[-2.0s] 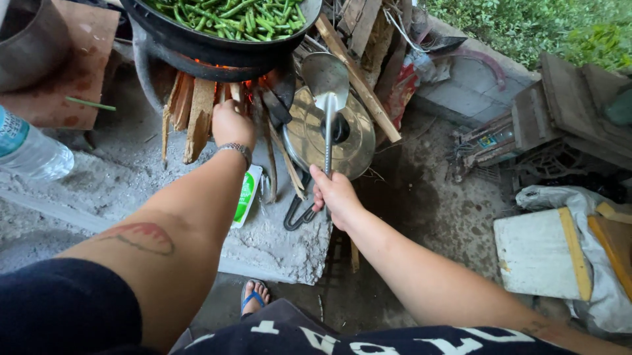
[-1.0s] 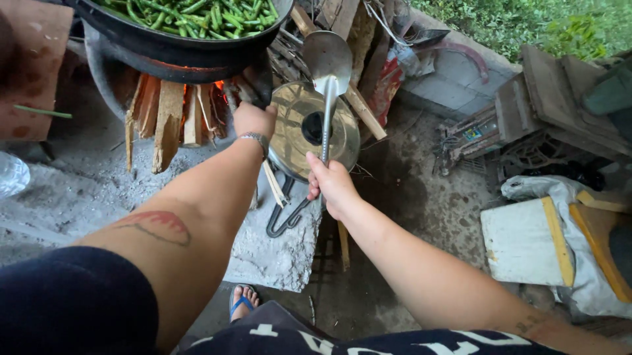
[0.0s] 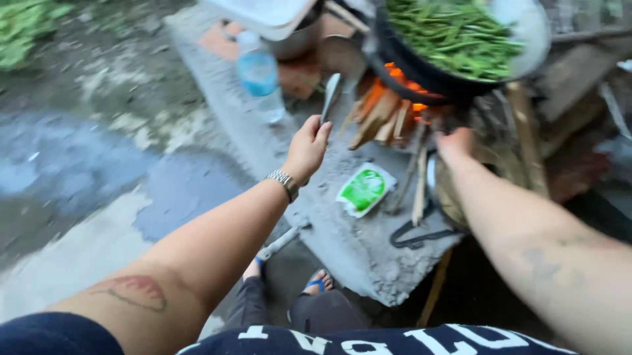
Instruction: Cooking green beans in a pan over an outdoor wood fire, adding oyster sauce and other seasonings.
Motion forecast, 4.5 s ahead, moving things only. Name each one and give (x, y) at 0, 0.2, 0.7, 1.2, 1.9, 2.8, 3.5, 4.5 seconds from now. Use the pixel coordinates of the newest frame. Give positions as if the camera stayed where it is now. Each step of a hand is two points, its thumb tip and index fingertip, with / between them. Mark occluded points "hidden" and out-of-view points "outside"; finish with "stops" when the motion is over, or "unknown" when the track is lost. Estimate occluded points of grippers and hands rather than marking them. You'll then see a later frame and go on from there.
metal ladle: (331, 91) (315, 87) (332, 94) (342, 100) (346, 112) (348, 111) (348, 112) (347, 116)
thin pale split stick: (420, 185) (420, 185) (420, 185) (420, 185) (434, 163) (433, 158) (442, 152) (474, 135)
left hand: (330, 124)/(327, 125) (314, 117)/(311, 120) (330, 123)/(326, 130) (336, 128)/(334, 132) (338, 140)/(334, 148) stops
right hand: (434, 124)/(446, 133) (433, 127)/(447, 123) (443, 127)/(449, 135) (448, 118)/(460, 118) (436, 179)/(442, 181) (421, 188)/(428, 189) (422, 187)/(427, 188) (450, 154)/(452, 157)

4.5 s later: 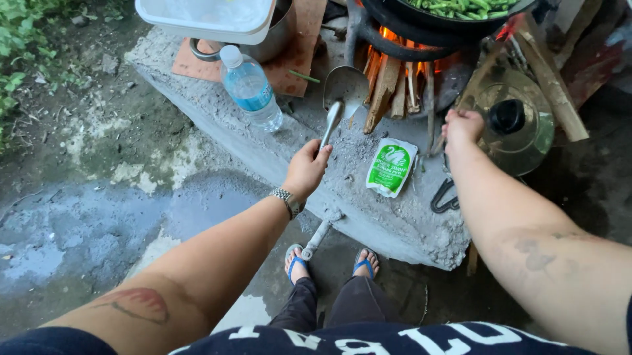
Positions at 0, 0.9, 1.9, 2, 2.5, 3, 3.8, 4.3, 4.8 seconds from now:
metal ladle: (334, 116) (331, 115) (335, 104) (337, 104) (339, 107) (339, 108) (337, 108) (333, 109) (329, 108)
thin pale split stick: (471, 89) (409, 92) (400, 99) (400, 99) (400, 99) (400, 99) (402, 93) stops
crooked dark branch: (431, 108) (431, 108) (448, 98) (449, 96) (445, 103) stops
wide split firewood piece: (382, 95) (382, 95) (382, 95) (382, 95) (382, 95) (382, 95) (382, 95) (389, 85) (370, 100)
left hand: (331, 146)/(329, 154) (328, 147)/(324, 157) (334, 134)/(332, 143) (336, 134)/(334, 144) (338, 137)/(335, 145) (337, 138)/(335, 146) (335, 139)/(332, 150) (331, 139)/(328, 149) (329, 138)/(324, 148)
right hand: (449, 111)/(452, 113) (405, 96)/(411, 100) (450, 113)/(457, 112) (447, 114)/(454, 111) (415, 112)/(428, 110) (423, 114)/(437, 110) (380, 121)/(393, 123) (374, 120)/(389, 117) (369, 93)/(389, 92)

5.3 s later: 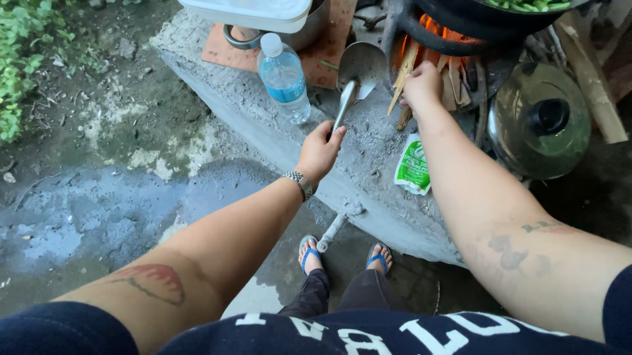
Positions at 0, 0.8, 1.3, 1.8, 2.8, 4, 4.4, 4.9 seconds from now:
metal ladle: (348, 96) (349, 99) (353, 101) (361, 102) (362, 99) (365, 104) stops
wide split firewood piece: (406, 110) (406, 110) (406, 110) (438, 86) stops
short pale firewood block: (447, 93) (447, 93) (447, 93) (447, 93) (447, 93) (447, 93) (447, 93) (476, 72)
left hand: (345, 128)/(342, 137) (345, 131)/(342, 140) (348, 134)/(344, 142) (355, 135)/(350, 144) (356, 131)/(352, 139) (358, 136)/(350, 147) (360, 138)/(353, 148) (361, 137)/(355, 146)
right hand: (407, 76)/(411, 77) (403, 75)/(408, 78) (391, 91)/(404, 87) (410, 119)/(433, 114) (469, 89)/(472, 88) (480, 78)/(484, 74) (471, 87)/(488, 72) (464, 86)/(462, 87)

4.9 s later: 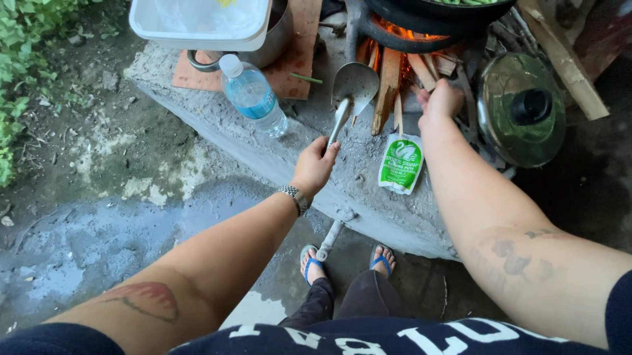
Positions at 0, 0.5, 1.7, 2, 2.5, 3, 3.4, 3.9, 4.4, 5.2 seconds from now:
metal ladle: (343, 111) (341, 111) (354, 101) (351, 101) (350, 101) (336, 104) (328, 106) (340, 119) (360, 103) (452, 126)
metal pot lid with black knob: (524, 109) (524, 109) (499, 81) (492, 84) (477, 106) stops
crooked dark branch: (470, 104) (470, 104) (470, 104) (470, 104) (470, 104) (428, 93) (424, 94) (418, 135) stops
short pale firewood block: (423, 74) (366, 116) stops
left hand: (338, 144)/(335, 153) (339, 143)/(335, 151) (356, 134)/(351, 136) (354, 134)/(349, 136) (353, 135)/(349, 136) (341, 137)/(338, 136) (334, 140)/(334, 143) (346, 144)/(356, 143) (371, 144)/(373, 152) (332, 147)/(336, 135)
right hand: (437, 81)/(436, 82) (484, 109)/(499, 108) (491, 74)/(502, 78) (481, 77)/(497, 79) (452, 85)/(457, 85) (418, 106)/(426, 105) (418, 107)/(434, 99) (395, 164)/(391, 158) (363, 178)/(362, 181) (419, 184)/(425, 180)

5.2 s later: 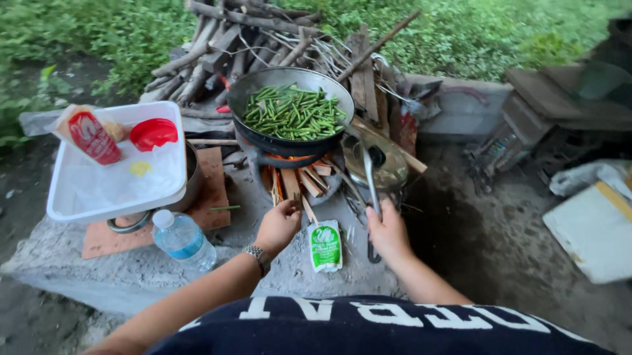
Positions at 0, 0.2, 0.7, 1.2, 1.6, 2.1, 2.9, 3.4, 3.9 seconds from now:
metal ladle: (367, 168) (362, 125) (323, 127) (325, 121) (344, 96) (324, 104) (326, 94) (345, 93) (339, 119)
left hand: (298, 212)/(296, 203) (301, 206)/(302, 198) (292, 195)/(295, 189) (280, 184)/(286, 179) (281, 183)/(286, 179) (282, 186)/(287, 183) stops
right hand: (368, 211)/(369, 208) (383, 163)/(382, 136) (352, 139)/(333, 136) (356, 131)/(338, 124) (365, 104)/(365, 111) (344, 113)/(336, 115) (347, 110)/(338, 102) (360, 106)/(362, 112) (352, 121)/(343, 126)

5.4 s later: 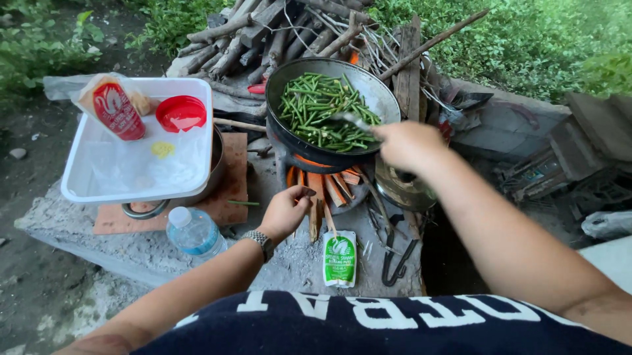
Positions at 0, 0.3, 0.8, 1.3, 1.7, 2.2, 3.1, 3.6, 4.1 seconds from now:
metal ladle: (355, 120) (348, 112) (380, 74) (357, 87) (368, 114) (368, 94) (379, 99) (352, 110) (372, 109)
left hand: (306, 197)/(312, 194) (308, 195)/(314, 192) (296, 194)/(301, 190) (294, 197)/(300, 192) (305, 200)/(311, 196) (303, 200)/(310, 197) (310, 199)/(316, 196) stops
right hand: (391, 145)/(369, 131) (372, 139)/(354, 124) (396, 86)/(390, 86) (386, 97)/(374, 92) (410, 139)/(390, 124) (397, 113)/(378, 99) (424, 114)/(393, 103) (384, 127)/(370, 115) (393, 129)/(387, 127)

